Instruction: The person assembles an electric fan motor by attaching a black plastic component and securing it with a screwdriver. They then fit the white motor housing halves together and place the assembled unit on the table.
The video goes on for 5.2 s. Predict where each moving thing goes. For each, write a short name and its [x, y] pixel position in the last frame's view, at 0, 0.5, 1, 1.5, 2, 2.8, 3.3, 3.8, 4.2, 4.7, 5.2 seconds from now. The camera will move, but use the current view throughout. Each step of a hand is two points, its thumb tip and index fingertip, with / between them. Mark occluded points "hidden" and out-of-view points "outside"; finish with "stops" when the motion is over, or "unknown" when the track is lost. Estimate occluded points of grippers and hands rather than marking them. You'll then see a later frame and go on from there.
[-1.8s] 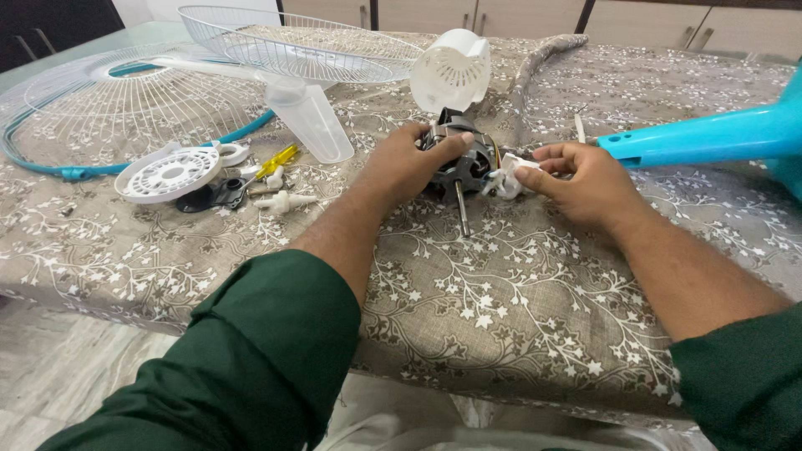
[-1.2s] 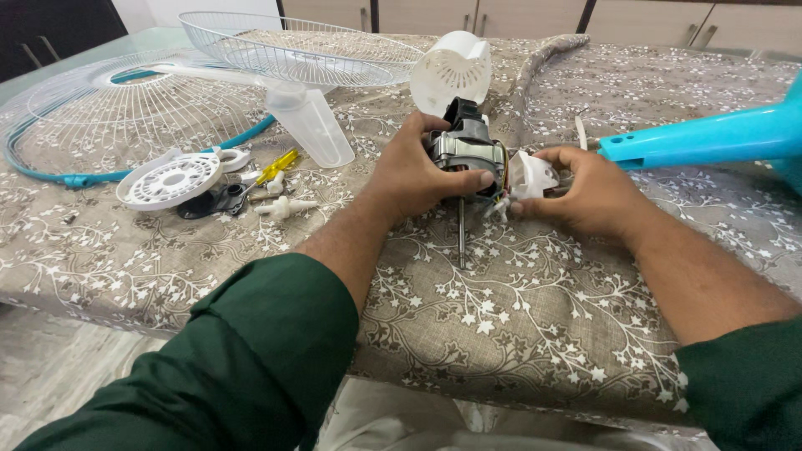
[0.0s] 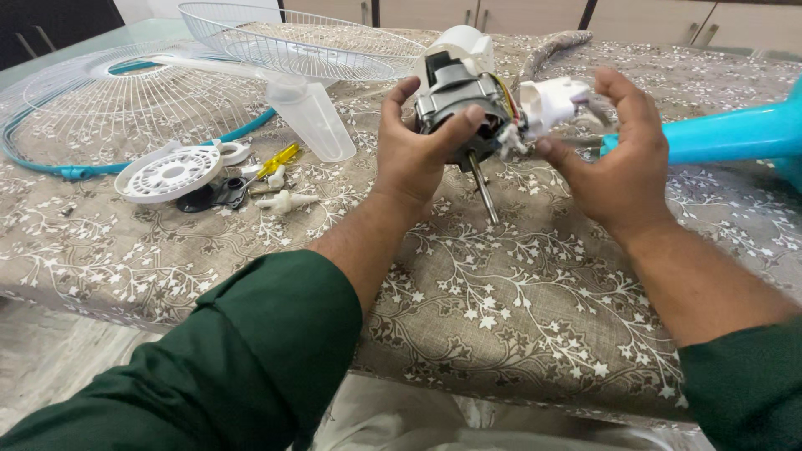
grey metal fan motor with white bracket: [461, 110] [449, 121] [491, 126] [521, 99] [514, 102] [511, 134] [536, 145] [517, 147] [506, 134] [557, 131] [596, 137]
left hand: [471, 117]/[416, 81] [473, 116]/[399, 110] [413, 95]/[431, 122] [446, 103]/[444, 84] [477, 104]/[504, 141] [496, 174]/[513, 125] [475, 184]/[504, 122] [499, 128]/[496, 124] [495, 130]/[477, 115] [509, 162]/[498, 97] [532, 134]/[518, 108]
right hand: [536, 145]/[600, 81] [510, 159]/[475, 186] [538, 149]/[514, 167] [572, 134]/[552, 144] [559, 140]/[535, 153] [564, 142]/[511, 163] [530, 179]/[535, 141] [496, 189]/[533, 151] [509, 183]/[520, 151] [563, 140]/[605, 117] [573, 129]/[638, 109]

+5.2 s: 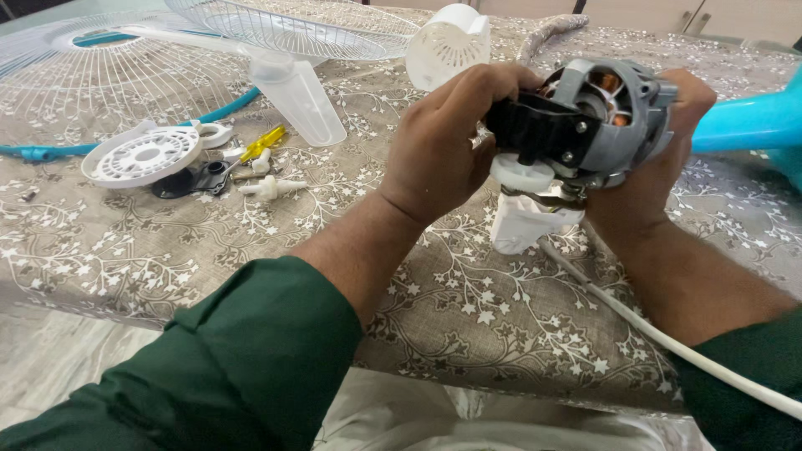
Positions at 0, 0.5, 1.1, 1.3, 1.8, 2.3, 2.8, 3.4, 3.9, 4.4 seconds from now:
grey metal fan motor with white bracket: [601, 119] [565, 108] [510, 135] [506, 137] [485, 137] stops
small white plastic gear shaft: [271, 188] [271, 188] [271, 188] [271, 188] [292, 177] [313, 166] [423, 196] [386, 199] [362, 208] [364, 209]
left hand: [530, 117]/[518, 88] [504, 137]/[508, 114] [474, 144]/[466, 152] [474, 147]/[463, 156] [360, 176]/[334, 134] [328, 186]/[305, 153] [424, 182]/[423, 181] [237, 174]/[216, 159] [231, 210]/[209, 207] [174, 181]/[167, 175]
right hand: [572, 112]/[641, 92] [571, 136]/[597, 120] [540, 184]/[548, 158] [540, 193]/[545, 163] [545, 118]/[540, 98] [434, 221]/[423, 196] [430, 231]/[416, 181] [398, 222]/[395, 190] [369, 226]/[369, 199] [376, 222]/[365, 199]

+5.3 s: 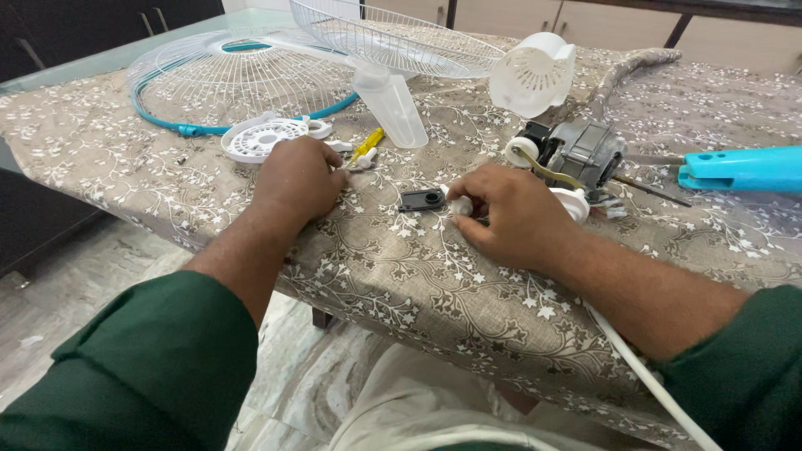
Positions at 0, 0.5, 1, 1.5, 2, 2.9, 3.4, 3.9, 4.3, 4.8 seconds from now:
small white plastic gear shaft: [460, 205] [460, 206] [458, 209] [458, 208] [459, 208] [460, 207] [460, 207] [460, 207] [459, 204] [550, 167]
black plastic gearbox cover plate: [422, 199] [422, 199] [422, 199] [422, 199] [422, 199] [422, 199] [422, 199] [430, 155] [452, 179] [506, 138]
round white perforated motor cover: [264, 138] [264, 138] [264, 138] [264, 138] [264, 138] [261, 122] [260, 139] stops
left hand: [343, 178]/[334, 166] [363, 171]/[366, 155] [372, 171]/[371, 166] [430, 150]/[421, 156] [532, 177]/[538, 194] [295, 182]/[272, 162] [384, 182]/[369, 154] [427, 157]/[422, 158] [474, 214]/[438, 178] [541, 185]/[515, 161]
right hand: [459, 220]/[458, 202] [459, 221]/[456, 202] [458, 223]/[457, 204] [448, 234]/[450, 190] [537, 191]/[526, 178] [449, 164]/[459, 177] [513, 138]/[527, 158] [622, 164]/[605, 182] [629, 179]/[613, 199] [660, 141]/[606, 172]

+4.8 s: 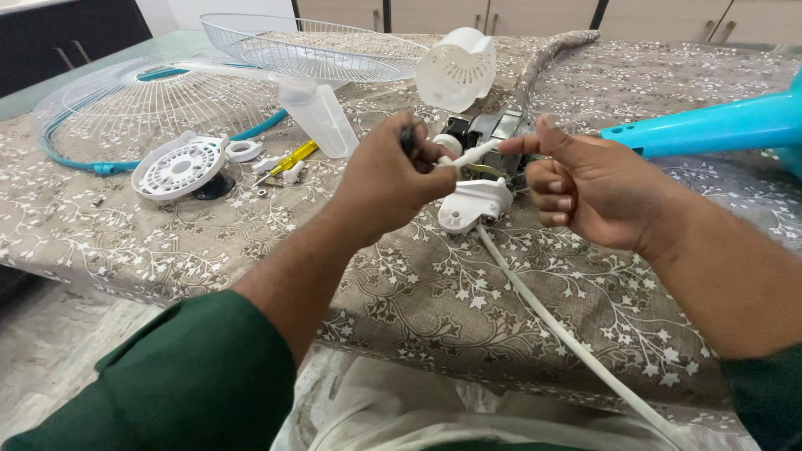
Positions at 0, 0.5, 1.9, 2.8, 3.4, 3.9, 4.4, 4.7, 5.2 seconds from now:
small white plastic gear shaft: [466, 158] [521, 150] [531, 178] [546, 153] [537, 133] [513, 128] [497, 126] [490, 120] [519, 119]
black plastic gearbox cover plate: [407, 138] [474, 127] [499, 139] [522, 152] [543, 154] [536, 127] [535, 132] [570, 113] [559, 123]
left hand: [452, 177]/[423, 158] [524, 159]/[490, 132] [501, 148]/[503, 126] [558, 152]/[527, 150] [522, 115]/[524, 141] [532, 129]/[507, 122] [496, 124]/[492, 122] [489, 121]/[490, 115] [521, 121]/[516, 112]
right hand: [551, 122]/[512, 157] [551, 125]/[548, 149] [544, 156]/[512, 182] [560, 136]/[544, 158] [564, 116]/[559, 151] [533, 143]/[544, 155] [537, 138]/[548, 143] [581, 110]/[565, 130] [554, 134]/[547, 141]

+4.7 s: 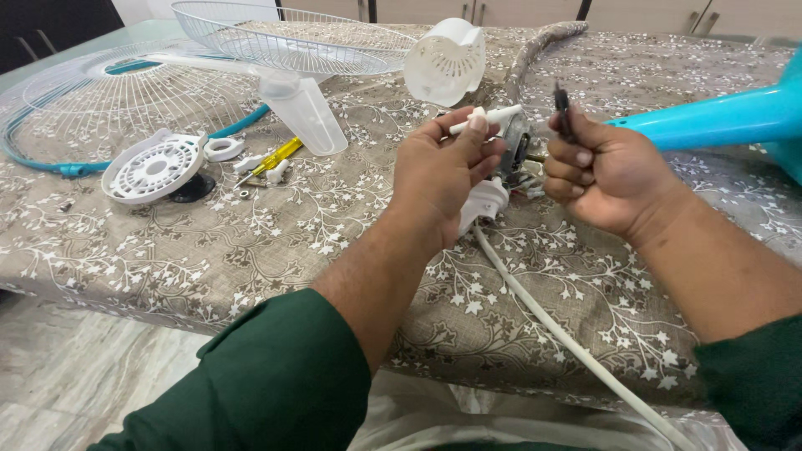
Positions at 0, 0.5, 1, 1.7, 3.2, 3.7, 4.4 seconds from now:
grey metal fan motor with white bracket: [511, 148] [511, 148] [511, 148] [511, 148] [519, 141] [546, 127] [519, 170]
small white plastic gear shaft: [481, 119] [510, 118] [517, 128] [524, 114] [579, 121] [589, 118] [581, 107]
black plastic gearbox cover plate: [563, 113] [552, 123] [531, 142] [540, 121] [578, 140] [585, 137] [582, 125]
left hand: [480, 120]/[481, 114] [513, 121]/[508, 111] [525, 129]/[519, 119] [535, 125]/[507, 107] [498, 123]/[474, 148] [524, 113]/[499, 132] [477, 151]/[508, 164]
right hand: [574, 109]/[558, 130] [546, 134]/[540, 141] [535, 125]/[532, 132] [552, 109]/[537, 119] [604, 120]/[594, 127] [607, 121]/[599, 131] [606, 101]/[596, 107]

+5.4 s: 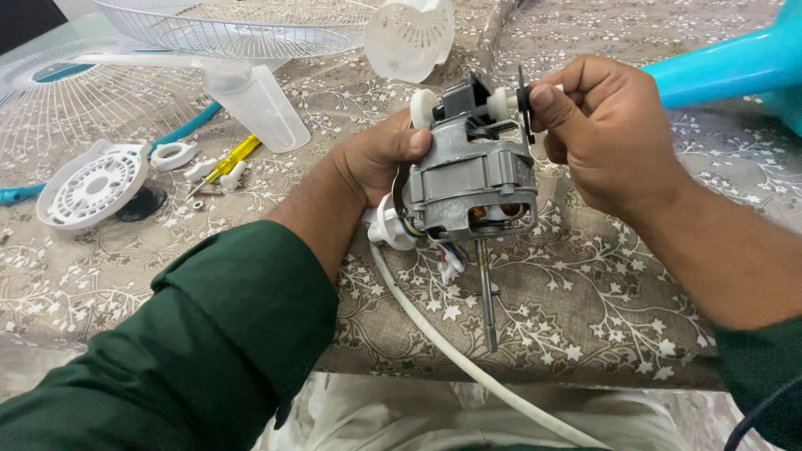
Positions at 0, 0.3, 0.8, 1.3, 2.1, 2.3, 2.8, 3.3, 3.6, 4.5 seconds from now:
grey metal fan motor with white bracket: [470, 179] [478, 182] [493, 179] [492, 178] [490, 180] [492, 178] [495, 180] stops
small white plastic gear shaft: [504, 103] [502, 107] [511, 111] [519, 114] [515, 113] [519, 114] [522, 119] [514, 121] [516, 117] hidden
black plastic gearbox cover plate: [524, 105] [517, 103] [506, 119] [501, 110] [498, 112] [501, 112] [506, 106] [502, 104] [505, 101] [506, 109]
left hand: [422, 141]/[486, 129] [435, 141]/[492, 129] [468, 140]/[480, 155] [462, 143]/[484, 151] [454, 144]/[479, 148] [459, 143]/[481, 144] [460, 144]/[479, 154] [461, 144]/[480, 155] [461, 141]/[479, 153] [469, 142]/[477, 157]
right hand: [538, 89]/[535, 102] [527, 100]/[524, 106] [515, 118]/[514, 134] [511, 118]/[502, 122] [506, 130]/[494, 145] [522, 123]/[500, 132] [523, 91]/[497, 76] [514, 117]/[490, 87] [514, 115]/[495, 84] [514, 96]/[483, 126]

